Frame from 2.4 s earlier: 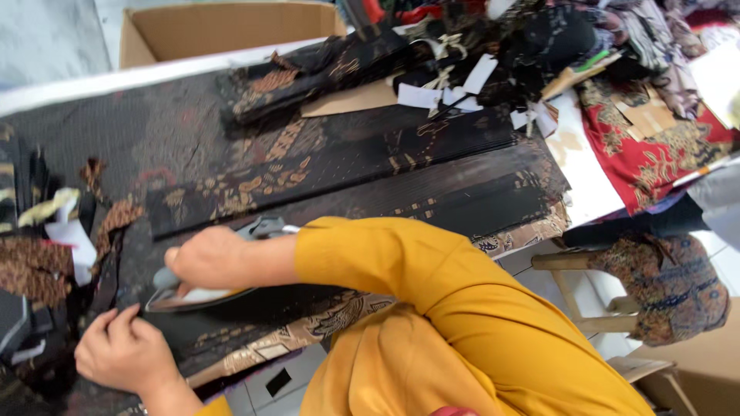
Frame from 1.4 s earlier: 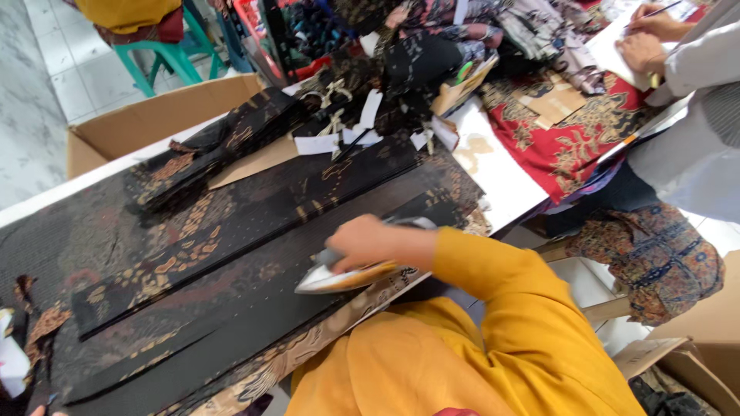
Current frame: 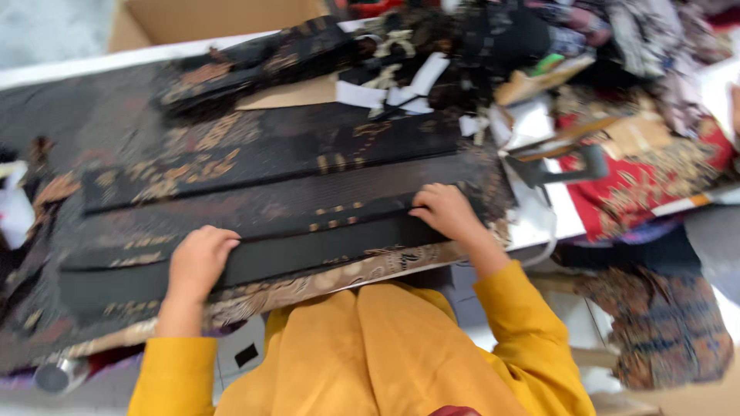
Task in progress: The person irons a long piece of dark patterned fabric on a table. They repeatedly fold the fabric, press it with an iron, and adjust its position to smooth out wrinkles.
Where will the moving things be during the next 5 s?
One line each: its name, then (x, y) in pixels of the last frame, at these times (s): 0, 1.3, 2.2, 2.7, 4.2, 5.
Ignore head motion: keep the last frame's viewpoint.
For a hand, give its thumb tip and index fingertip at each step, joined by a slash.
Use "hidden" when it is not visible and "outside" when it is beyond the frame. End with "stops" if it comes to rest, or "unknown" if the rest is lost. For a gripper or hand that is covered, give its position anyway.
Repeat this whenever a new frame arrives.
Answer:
long dark patterned fabric strip: (277, 246) (277, 163) (245, 168) (254, 170) (265, 163) (258, 163)
left hand: (234, 242)/(232, 238) (50, 208)/(42, 199) (63, 230)/(30, 208) (64, 223)/(31, 205) (189, 199)/(174, 187) (101, 210)/(66, 207)
right hand: (411, 213)/(419, 207) (418, 110)/(416, 107) (434, 134)/(436, 130) (436, 134)/(436, 134) (473, 165)/(470, 160) (442, 134)/(450, 140)

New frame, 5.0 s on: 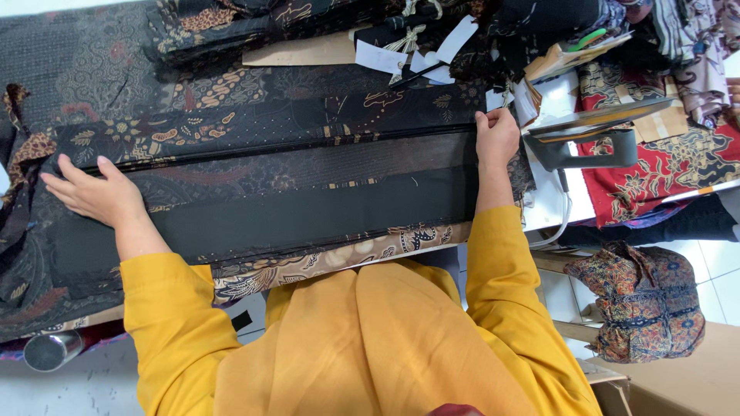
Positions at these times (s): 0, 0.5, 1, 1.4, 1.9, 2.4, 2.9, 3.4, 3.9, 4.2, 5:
long dark patterned fabric strip: (275, 125) (279, 122) (291, 129) (284, 132) stops
long dark patterned fabric strip: (277, 222) (277, 222) (277, 222) (277, 222) (277, 219) (268, 225) (290, 231) (292, 227) (291, 231) (298, 230) (292, 230)
left hand: (101, 162)/(62, 155) (103, 163)/(76, 159) (110, 177)/(76, 175) (154, 188)/(145, 184) (370, 202)/(361, 194) (359, 213)/(364, 204) (262, 232)/(246, 211) (214, 197)/(213, 181) (428, 206)/(442, 191) stops
right hand: (480, 114)/(488, 121) (487, 107)/(494, 111) (468, 119)/(478, 122) (443, 163)/(452, 159) (393, 201)/(397, 195) (390, 203)/(388, 198) (461, 188)/(466, 185) (487, 188)/(488, 187) (494, 191)/(492, 188) (487, 193)/(491, 185) (507, 203)/(515, 185)

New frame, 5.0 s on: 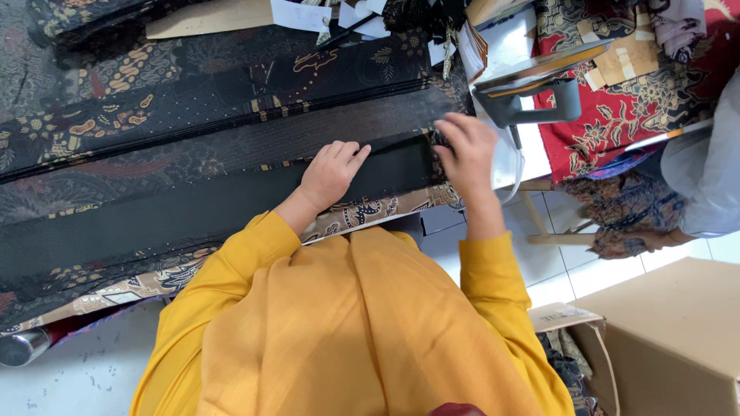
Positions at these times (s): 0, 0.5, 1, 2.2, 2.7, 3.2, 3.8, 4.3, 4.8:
grey electric iron: (534, 88) (534, 88) (534, 88) (459, 132) (401, 133) (349, 140) (311, 149) (254, 163) (206, 173)
long dark patterned fabric strip: (222, 205) (221, 207) (226, 204) (222, 200) (208, 205) (202, 203) (207, 209) stops
left hand: (354, 166)/(368, 146) (353, 167)/(365, 146) (373, 172)/(392, 146) (367, 180)/(382, 151) (258, 179)/(267, 168) (235, 186)/(245, 169) (138, 209)/(145, 192) (127, 218)/(131, 196) (87, 220)/(82, 215)
right hand: (438, 149)/(441, 127) (424, 137)/(420, 137) (438, 149)/(427, 136) (422, 124)/(444, 119) (360, 133)/(381, 124) (303, 144)/(322, 135) (285, 164)/(304, 136) (229, 180)/(246, 151) (178, 194)/(189, 162)

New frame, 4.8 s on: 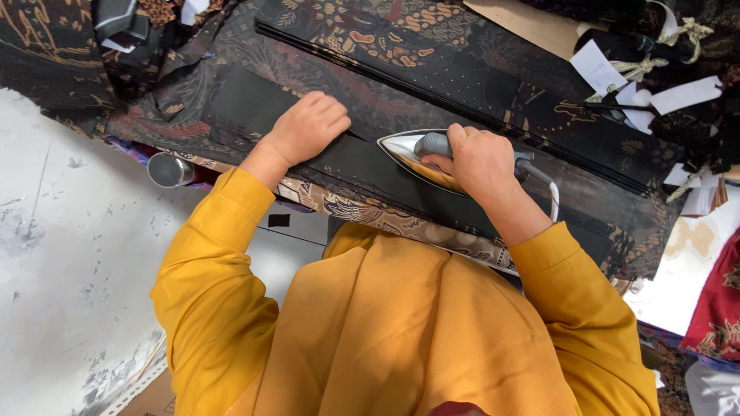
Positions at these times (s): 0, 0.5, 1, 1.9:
grey electric iron: (451, 161) (442, 155) (386, 127) (302, 96)
long dark patterned fabric strip: (387, 171) (379, 172) (365, 164) (340, 157)
left hand: (340, 130)/(343, 125) (274, 102)/(278, 100) (260, 100)/(267, 89) (204, 71)/(209, 67)
right hand: (423, 162)/(457, 148) (416, 155)/(450, 139) (358, 123)/(391, 104) (269, 89)/(300, 68)

